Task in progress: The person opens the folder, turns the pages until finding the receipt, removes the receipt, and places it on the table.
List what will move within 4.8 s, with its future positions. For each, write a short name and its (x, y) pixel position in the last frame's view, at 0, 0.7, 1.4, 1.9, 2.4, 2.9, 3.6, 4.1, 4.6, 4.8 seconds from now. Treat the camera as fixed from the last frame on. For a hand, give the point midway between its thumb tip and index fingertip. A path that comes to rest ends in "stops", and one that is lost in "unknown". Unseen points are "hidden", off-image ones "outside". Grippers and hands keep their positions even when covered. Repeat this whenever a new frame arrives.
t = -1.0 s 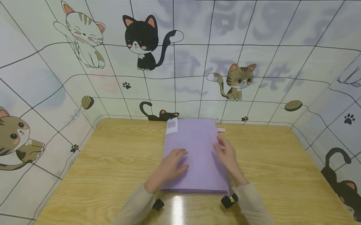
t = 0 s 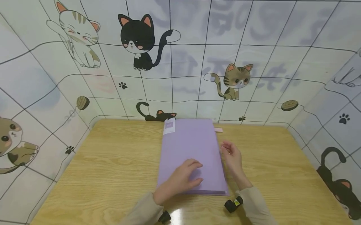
purple folder: (191, 154) (191, 154) (191, 154) (191, 154) (190, 152) (185, 149) (171, 141) (169, 143) (163, 151) (162, 153)
left hand: (204, 173) (220, 185) (222, 186) (224, 184) (222, 178) (209, 170) (171, 158) (166, 154) (152, 155) (144, 155)
right hand: (225, 145) (225, 145) (226, 146) (226, 146) (221, 146) (212, 147) stops

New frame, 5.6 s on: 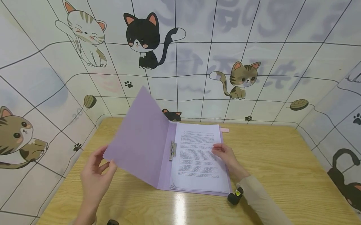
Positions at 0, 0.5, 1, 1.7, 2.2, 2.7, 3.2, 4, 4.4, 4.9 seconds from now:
left hand: (112, 154) (99, 159) (94, 167) (99, 177) (100, 178) (109, 173) (125, 162) (144, 153) (145, 154) (146, 155)

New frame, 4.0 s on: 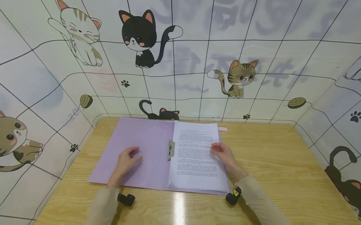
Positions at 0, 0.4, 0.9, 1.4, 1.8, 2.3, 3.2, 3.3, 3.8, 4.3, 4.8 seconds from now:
right hand: (214, 148) (213, 148) (214, 148) (213, 148) (216, 138) (216, 128) (216, 123) (216, 123) (217, 122) stops

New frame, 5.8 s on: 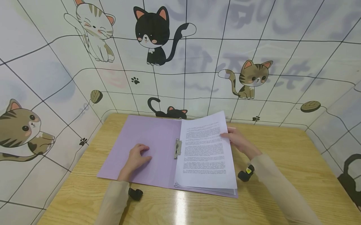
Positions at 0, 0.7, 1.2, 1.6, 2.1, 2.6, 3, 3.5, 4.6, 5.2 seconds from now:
printed white page: (205, 151) (204, 149) (201, 147) (197, 144) (193, 143) (189, 141) (185, 139) (181, 140) (172, 143) (169, 150)
left hand: (151, 153) (152, 154) (152, 154) (152, 153) (152, 153) (155, 153) (163, 158) (172, 169) (165, 159) (153, 157)
right hand: (221, 133) (218, 134) (212, 131) (205, 129) (196, 127) (190, 126) (188, 125) (182, 125) (173, 130) (170, 131)

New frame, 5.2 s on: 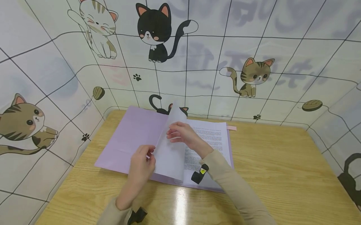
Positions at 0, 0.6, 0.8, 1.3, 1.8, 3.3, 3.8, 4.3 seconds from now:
printed white page: (169, 146) (163, 143) (163, 144) stops
left hand: (154, 153) (142, 151) (141, 153) (139, 159) (139, 161) (142, 162) stops
right hand: (171, 128) (181, 130) (185, 130) (197, 132) (208, 131) (229, 120) stops

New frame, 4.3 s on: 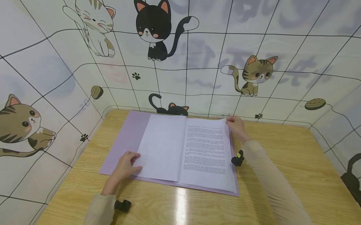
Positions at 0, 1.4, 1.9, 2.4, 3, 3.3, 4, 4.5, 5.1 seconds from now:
printed white page: (206, 152) (206, 148) (206, 148) (204, 147) (202, 145) (200, 143) (199, 141) (197, 139) (193, 138)
left hand: (142, 163) (142, 163) (142, 163) (142, 163) (142, 163) (142, 162) (144, 162) (153, 160) (179, 163)
right hand: (230, 121) (223, 130) (222, 135) (220, 138) (216, 137) (213, 134) (207, 129) (201, 127) (195, 126)

